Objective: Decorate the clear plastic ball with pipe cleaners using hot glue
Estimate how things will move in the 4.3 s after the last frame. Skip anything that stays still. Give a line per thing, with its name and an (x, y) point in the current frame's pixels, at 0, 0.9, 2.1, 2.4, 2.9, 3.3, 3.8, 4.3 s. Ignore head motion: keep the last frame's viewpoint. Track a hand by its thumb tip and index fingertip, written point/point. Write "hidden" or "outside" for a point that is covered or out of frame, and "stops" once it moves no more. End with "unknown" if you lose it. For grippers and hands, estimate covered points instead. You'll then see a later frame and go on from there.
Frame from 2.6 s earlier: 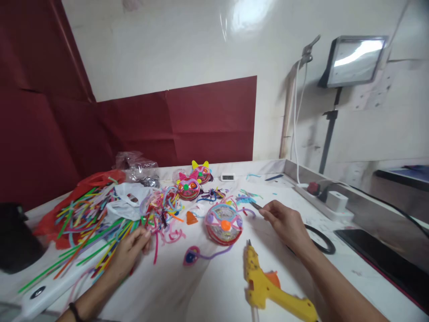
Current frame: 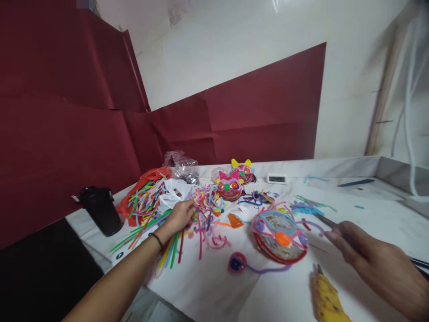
short pink pipe cleaner: hidden hidden hidden (221, 240) (220, 220) (256, 248) (290, 280) (303, 309)
left hand: (199, 210)/(199, 204) (199, 226)/(199, 220) (201, 242)/(203, 249) (216, 240)/(217, 243) (223, 222)/(220, 227) (259, 250)/(253, 262) (294, 279)/(281, 286) (301, 301)/(293, 308)
right hand: (326, 235)/(335, 241) (326, 235)/(335, 241) (325, 233)/(336, 241) (324, 232)/(337, 242) (324, 229)/(338, 242) (277, 263)/(260, 248) (288, 276)/(293, 295) (298, 308)/outside

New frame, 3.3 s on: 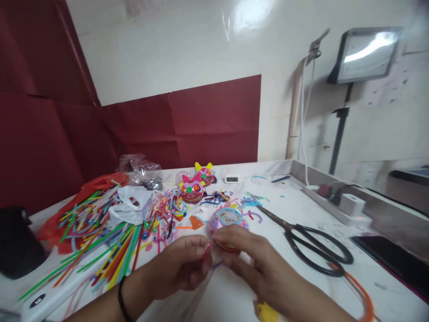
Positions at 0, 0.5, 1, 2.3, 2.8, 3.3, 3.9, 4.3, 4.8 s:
short pink pipe cleaner: (208, 249) (235, 269) (243, 292) (241, 304) (241, 308) (240, 313) (280, 276) (314, 279) (309, 272)
left hand: (209, 249)/(206, 262) (236, 268)/(229, 278) (242, 286)/(237, 294) (233, 298)/(228, 301) (239, 310)/(225, 319) (229, 297)/(234, 301) (194, 228)/(199, 232) (184, 228)/(189, 228) (178, 227)/(183, 228)
right hand: (224, 258)/(211, 248) (232, 267)/(237, 283) (238, 293)/(245, 303) (258, 307)/(248, 313) unknown

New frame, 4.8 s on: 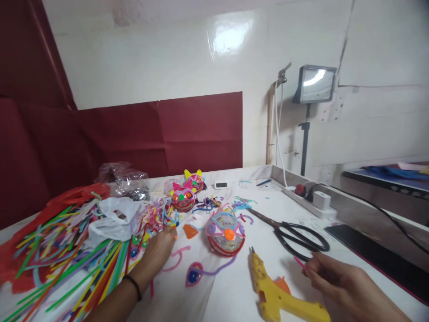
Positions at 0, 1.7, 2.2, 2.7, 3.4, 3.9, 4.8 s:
short pink pipe cleaner: (300, 263) (241, 267) (234, 263) stops
right hand: (300, 272)/(313, 284) (254, 281)/(245, 282) (247, 270)/(246, 277) (246, 276)/(247, 286) (243, 266)/(247, 284) (235, 273)/(238, 279) (239, 270)/(245, 281)

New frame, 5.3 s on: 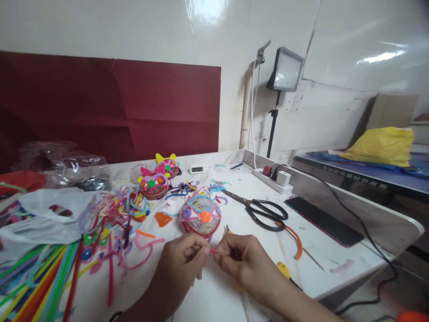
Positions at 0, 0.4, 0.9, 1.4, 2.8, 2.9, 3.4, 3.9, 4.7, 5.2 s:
short pink pipe cleaner: (212, 250) (210, 252) (212, 246) (211, 244) (203, 226) (203, 226) (202, 225) (199, 223) (198, 224) (200, 220)
left hand: (208, 249)/(209, 258) (209, 246)/(208, 258) (212, 251)/(209, 261) (207, 247)/(207, 260) (194, 225)/(199, 211) (194, 225)/(199, 211) (193, 223)/(199, 208) (187, 225)/(194, 208) (189, 228)/(195, 210) (190, 221)/(194, 206)
right hand: (214, 257)/(223, 266) (212, 259)/(217, 265) (221, 257)/(219, 258) (218, 253)/(218, 258) (210, 229)/(210, 235) (210, 230)/(209, 235) (212, 228)/(209, 230) (211, 228)/(207, 231) (209, 221)/(208, 200) (208, 222)/(208, 200)

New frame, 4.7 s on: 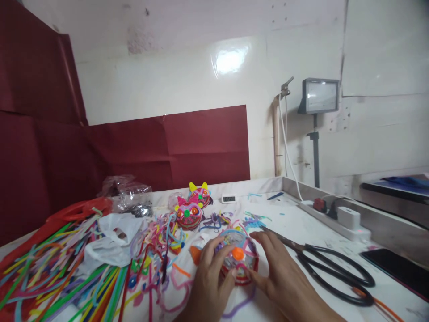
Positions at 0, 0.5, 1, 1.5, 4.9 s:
clear plastic ball decorated with an orange nose: (235, 256) (238, 251) (237, 249) (235, 243) (236, 242)
short pink pipe cleaner: (239, 267) (241, 261) (238, 253) (237, 245) (235, 242)
left hand: (229, 269)/(235, 247) (229, 261)/(233, 242) (228, 252)/(234, 234) (228, 245)/(240, 240) (226, 249)/(232, 240)
right hand: (252, 265)/(248, 237) (251, 266)/(248, 237) (243, 257)/(245, 232) (243, 246)/(245, 229) unknown

